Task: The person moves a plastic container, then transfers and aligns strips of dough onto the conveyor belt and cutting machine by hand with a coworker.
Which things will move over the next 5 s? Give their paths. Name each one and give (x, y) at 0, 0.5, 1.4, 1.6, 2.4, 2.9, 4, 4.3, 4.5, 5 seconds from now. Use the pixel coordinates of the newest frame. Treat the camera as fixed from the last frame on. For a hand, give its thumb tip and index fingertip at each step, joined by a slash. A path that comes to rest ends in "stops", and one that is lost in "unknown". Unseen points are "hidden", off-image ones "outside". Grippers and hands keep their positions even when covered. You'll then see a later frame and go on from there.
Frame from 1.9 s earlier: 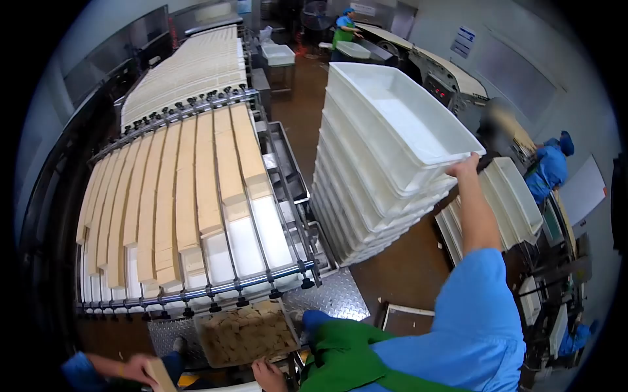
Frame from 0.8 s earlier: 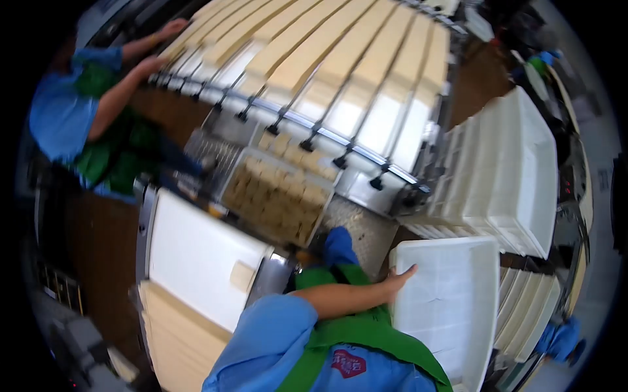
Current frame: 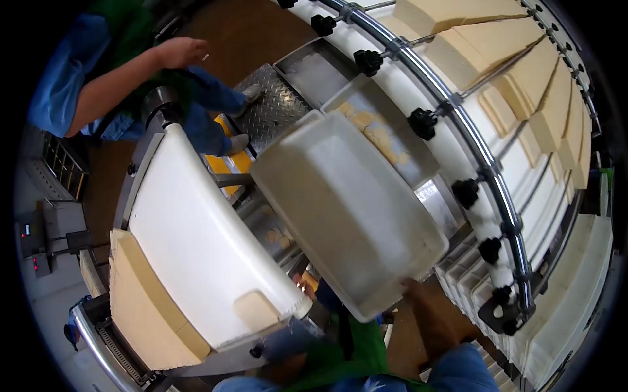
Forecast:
white plastic bin: (348, 211) (330, 175) (338, 180) (333, 197) stops
long stack of dough sheets: hidden hidden hidden hidden hidden (158, 311) (150, 278) (584, 263) (600, 253) (577, 271)
left hand: (304, 280)/(293, 273) (314, 303)/(306, 294) (319, 300)/(312, 293) (330, 310)/(328, 302) (218, 351)/(199, 349) unknown
right hand: (401, 285)/(402, 280) (359, 226)/(363, 226) (367, 232)/(378, 236) (364, 244)/(370, 242) (295, 250)/(296, 235) unknown

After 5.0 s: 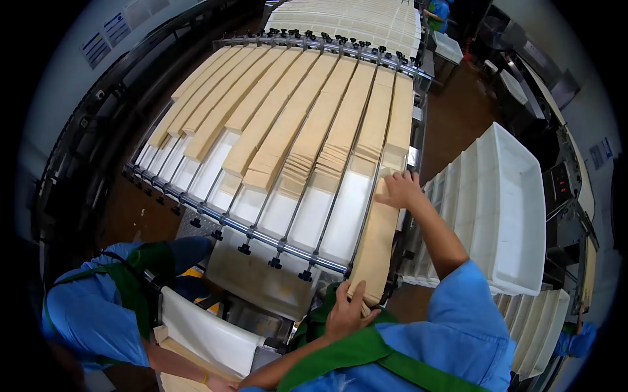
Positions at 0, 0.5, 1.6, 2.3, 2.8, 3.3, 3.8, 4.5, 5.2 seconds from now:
long stack of dough sheets: (376, 245) (381, 230) (391, 201) (380, 188) stops
long stack of dough sheets: hidden hidden hidden hidden (187, 380) (185, 377) (202, 346) (334, 253) (349, 201)
left hand: (374, 311)/(362, 282) (379, 301)/(366, 273) (376, 270)/(373, 245) (244, 315)/(246, 317) (238, 384)/outside (240, 384)/(226, 391) (245, 366)/(228, 370) (334, 318)/(311, 293) (338, 260)/(339, 237)
right hand: (376, 198)/(389, 179) (382, 181)/(385, 172) (389, 160)/(397, 152) (296, 221)/(299, 197) (212, 336)/(200, 324) (165, 358)/(156, 344) (180, 324)/(173, 298) (347, 188)/(358, 187) (351, 155)/(367, 138)

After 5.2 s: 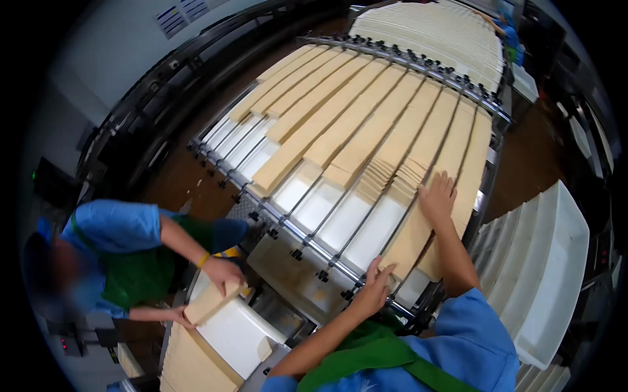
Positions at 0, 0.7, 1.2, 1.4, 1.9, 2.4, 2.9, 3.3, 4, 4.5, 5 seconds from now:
long stack of dough sheets: hidden (199, 356) (194, 356) (197, 356) (218, 326) (315, 288) (370, 241) (385, 221) (384, 225) (386, 223) (395, 210)
left hand: (384, 288)/(392, 267) (241, 369)/(224, 376) (234, 372)/(219, 380) (232, 372)/(218, 379) (249, 363)/(229, 358) (294, 330)/(267, 309) (345, 300)/(326, 273) (365, 275)/(349, 250) (363, 279)/(347, 254) (365, 275)/(352, 251) (367, 265)/(363, 240)
right hand: (423, 187)/(441, 173) (263, 286)/(256, 272) (194, 336)/(185, 320) (179, 340)/(172, 324) (206, 304)/(209, 279) (348, 234)/(372, 224) (391, 187)/(403, 183) (394, 174)/(413, 162) (394, 184)/(413, 170) (397, 178)/(419, 161) (398, 181)/(419, 162)

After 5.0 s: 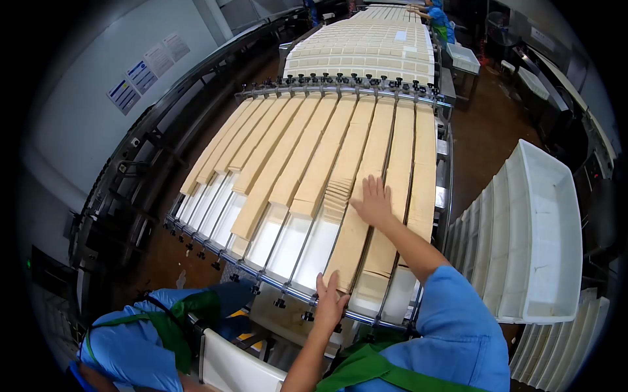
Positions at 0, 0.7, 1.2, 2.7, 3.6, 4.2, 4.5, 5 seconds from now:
long stack of dough sheets: hidden hidden hidden outside (274, 314) (307, 256) (315, 249) (312, 251)
left hand: (343, 296)/(332, 275) (278, 358)/(253, 351) (265, 384)/(244, 380) outside (275, 351)/(246, 338) (304, 306)/(290, 287) (308, 295)/(298, 274) (290, 321)/(275, 305)
right hand: (350, 211)/(367, 185) (369, 277)/(364, 253) (373, 264)/(376, 229) outside (292, 258)/(312, 244) (323, 206)/(334, 194) (323, 199)/(337, 178) (304, 240)/(305, 216)

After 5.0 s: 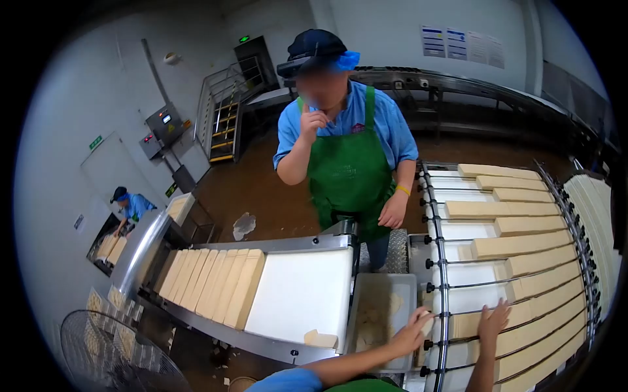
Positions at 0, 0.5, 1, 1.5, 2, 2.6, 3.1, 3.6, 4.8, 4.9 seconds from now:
long stack of dough sheets: (481, 321) (495, 320) (495, 320) (495, 320) (495, 320) (495, 320) hidden hidden hidden hidden
long stack of dough sheets: hidden hidden hidden (239, 288) (239, 288) (241, 286) (241, 282) (282, 288) (460, 270) (463, 271)
left hand: (421, 335)/(434, 317) (312, 353)/(321, 352) (115, 362)/(105, 335) unknown
right hand: (485, 310)/(503, 299) (423, 324)/(436, 313) (416, 322)/(438, 312) unknown

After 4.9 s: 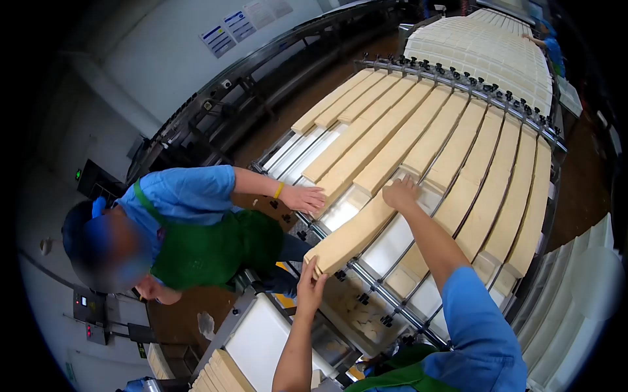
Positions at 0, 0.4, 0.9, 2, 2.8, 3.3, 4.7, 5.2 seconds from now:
long stack of dough sheets: (355, 233) (365, 221) (388, 194) hidden hidden hidden hidden hidden
long stack of dough sheets: hidden hidden hidden (236, 384) (257, 371) (248, 360) (379, 258) (402, 231)
left hand: (324, 274)/(312, 256) (334, 261)/(324, 243) (329, 336)/(323, 323) outside outside/(253, 391) (245, 381)/(243, 380) (356, 301)/(342, 273) (379, 276)/(373, 249)
right hand: (386, 186)/(399, 182) (337, 246)/(336, 232) (344, 241)/(341, 237) (238, 380)/(232, 369) (247, 354)/(251, 338) (225, 331)/(243, 325) (396, 212)/(411, 212) (420, 186)/(432, 183)

